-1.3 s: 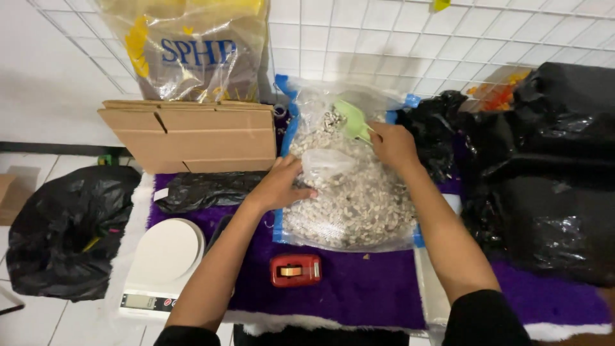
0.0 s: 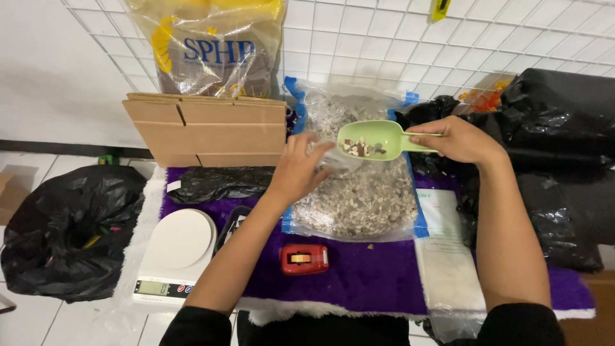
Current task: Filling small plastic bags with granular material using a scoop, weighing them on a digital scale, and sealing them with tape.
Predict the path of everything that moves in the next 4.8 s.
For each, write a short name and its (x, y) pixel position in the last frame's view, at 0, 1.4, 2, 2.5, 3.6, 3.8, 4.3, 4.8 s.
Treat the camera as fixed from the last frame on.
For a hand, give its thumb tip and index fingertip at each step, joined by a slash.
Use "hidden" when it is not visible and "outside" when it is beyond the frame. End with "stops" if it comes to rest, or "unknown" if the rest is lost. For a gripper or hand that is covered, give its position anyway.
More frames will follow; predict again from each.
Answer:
light green plastic scoop: (380, 140) (368, 147) (388, 120) (374, 122) stops
small clear bag of granules: (332, 161) (326, 161) (334, 159) (334, 163) (186, 227) stops
left hand: (329, 172)/(333, 143) (335, 173)/(328, 146) (334, 185)/(323, 128) (324, 177)/(323, 148) (175, 269)/(145, 213) (130, 260)/(123, 222) (93, 241)/(131, 222) (94, 242)/(133, 226)
right hand: (415, 137)/(403, 128) (405, 148)/(393, 137) (411, 131)/(406, 122) (348, 189)/(351, 166) (209, 240)/(208, 219) (218, 226)/(210, 211) (236, 195)/(231, 195) (236, 198)/(231, 199)

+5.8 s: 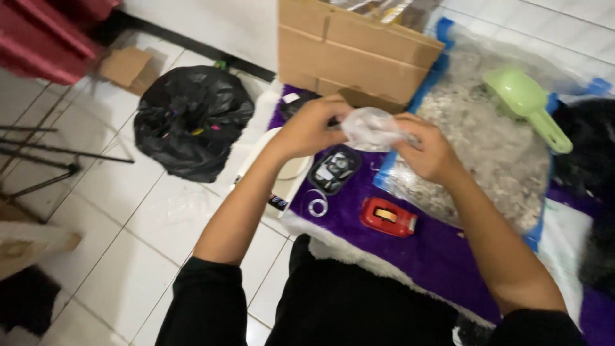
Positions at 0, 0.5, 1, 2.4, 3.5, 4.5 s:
small clear bag of granules: (371, 130) (500, 163) (491, 160) (537, 149) (544, 122) (480, 177)
left hand: (357, 138)/(350, 124) (483, 165)/(493, 147) (490, 148)/(490, 144) (558, 109)/(579, 87) (575, 131)/(591, 51) (451, 166)/(466, 161)
right hand: (392, 142)/(385, 130) (523, 185)/(533, 159) (534, 172)/(522, 164) (566, 155)/(585, 157) outside/(608, 111) (493, 192)/(505, 169)

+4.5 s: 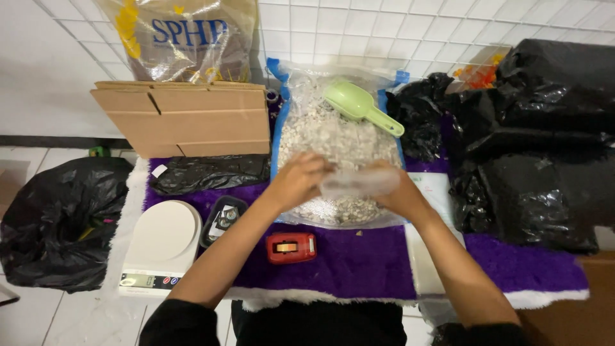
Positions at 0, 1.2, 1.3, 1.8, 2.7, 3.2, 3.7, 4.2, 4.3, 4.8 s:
small clear bag of granules: (356, 184) (341, 144) (345, 146) (352, 150) (345, 151) (340, 172) (342, 177) (346, 182) (350, 178) (349, 161)
left hand: (327, 184)/(335, 177) (334, 156)/(316, 150) (335, 144)/(332, 131) (345, 168)/(354, 152) (338, 167)/(338, 165) (332, 194)/(334, 168) (331, 196)/(330, 174) (338, 199)/(335, 182) (339, 197)/(336, 183) (342, 185)/(343, 148)
right hand: (368, 193)/(367, 172) (362, 155)/(370, 136) (360, 156)/(367, 137) (367, 151)/(383, 123) (349, 174)/(349, 166) (351, 189)/(348, 173) (348, 193)/(346, 175) (355, 200)/(354, 185) (359, 195)/(359, 181) (343, 175)/(346, 160)

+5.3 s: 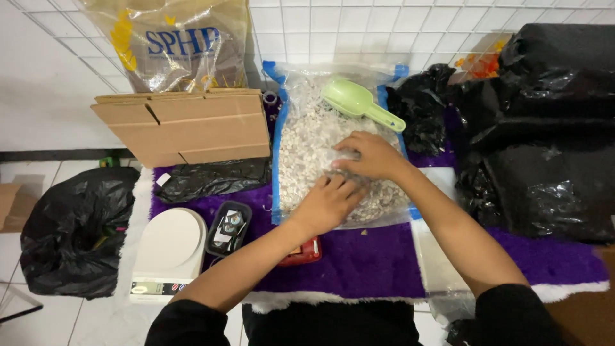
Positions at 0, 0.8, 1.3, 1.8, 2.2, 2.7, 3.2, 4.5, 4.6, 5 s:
small clear bag of granules: (340, 158) (332, 159) (331, 159) (340, 161) (340, 167) (344, 169) (340, 164) (354, 159) (357, 163) (358, 170)
left hand: (357, 199)/(362, 192) (364, 212)/(367, 212) (336, 174)/(337, 150) (332, 171)/(334, 155) (334, 179)/(336, 168) (335, 181)/(334, 164) (335, 180)/(331, 160) (355, 176)/(357, 150) (357, 180)/(354, 145) (355, 172)/(360, 156)
right hand: (335, 167)/(338, 150) (328, 172)/(336, 151) (329, 171)/(339, 154) (355, 172)/(346, 154) (349, 180)/(344, 167) (357, 172)/(348, 157) (351, 174)/(348, 160) (361, 156)/(363, 127) (403, 128)/(399, 118) (431, 128)/(429, 127)

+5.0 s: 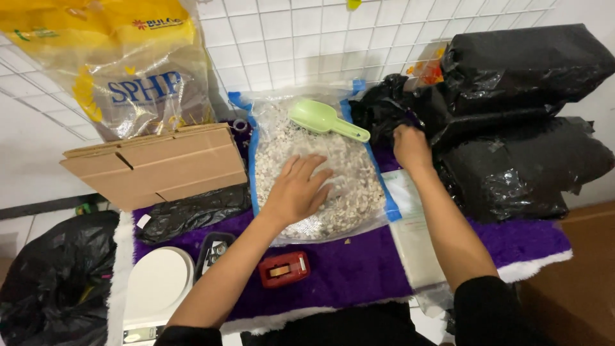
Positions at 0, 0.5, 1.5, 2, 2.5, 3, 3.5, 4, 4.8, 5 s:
black plastic wrapping sheet: hidden (409, 98) (361, 92) (292, 152) (297, 152) (297, 150) (298, 149) (295, 150) (303, 159) (305, 164)
left hand: (330, 187)/(331, 172) (349, 167)/(352, 152) (321, 99)/(342, 79) (293, 198)/(293, 159) (311, 166)/(309, 149) (313, 178)/(310, 157) (313, 178)/(311, 157) (312, 174)/(308, 144) (277, 136)/(273, 121) (268, 138)/(267, 133)
right hand: (396, 132)/(394, 132) (408, 108)/(406, 111) (401, 97)/(394, 78) (351, 159)/(332, 151) (338, 139)/(330, 136) (328, 149)/(328, 140) (375, 121)/(370, 111) (331, 137)/(336, 131) (326, 140)/(327, 126) (338, 130)/(334, 124)

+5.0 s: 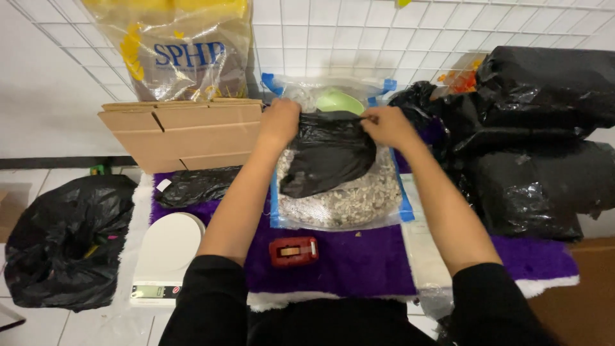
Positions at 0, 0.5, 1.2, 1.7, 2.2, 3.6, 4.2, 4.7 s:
black plastic wrapping sheet: (327, 152) (336, 130) (322, 127) (325, 131) (318, 132) (325, 137) stops
left hand: (294, 122)/(294, 116) (295, 93)/(298, 86) (289, 164)/(294, 150) (337, 121)/(338, 107) (339, 149)/(322, 118) (355, 101)/(353, 101) (357, 96)/(351, 93) (364, 111)/(350, 105)
right hand: (365, 122)/(362, 116) (385, 104)/(380, 91) (377, 150)/(372, 146) (367, 134)/(365, 128) (339, 145)/(334, 122) (351, 147)/(351, 134) (351, 146)/(364, 127) (351, 148)/(367, 139)

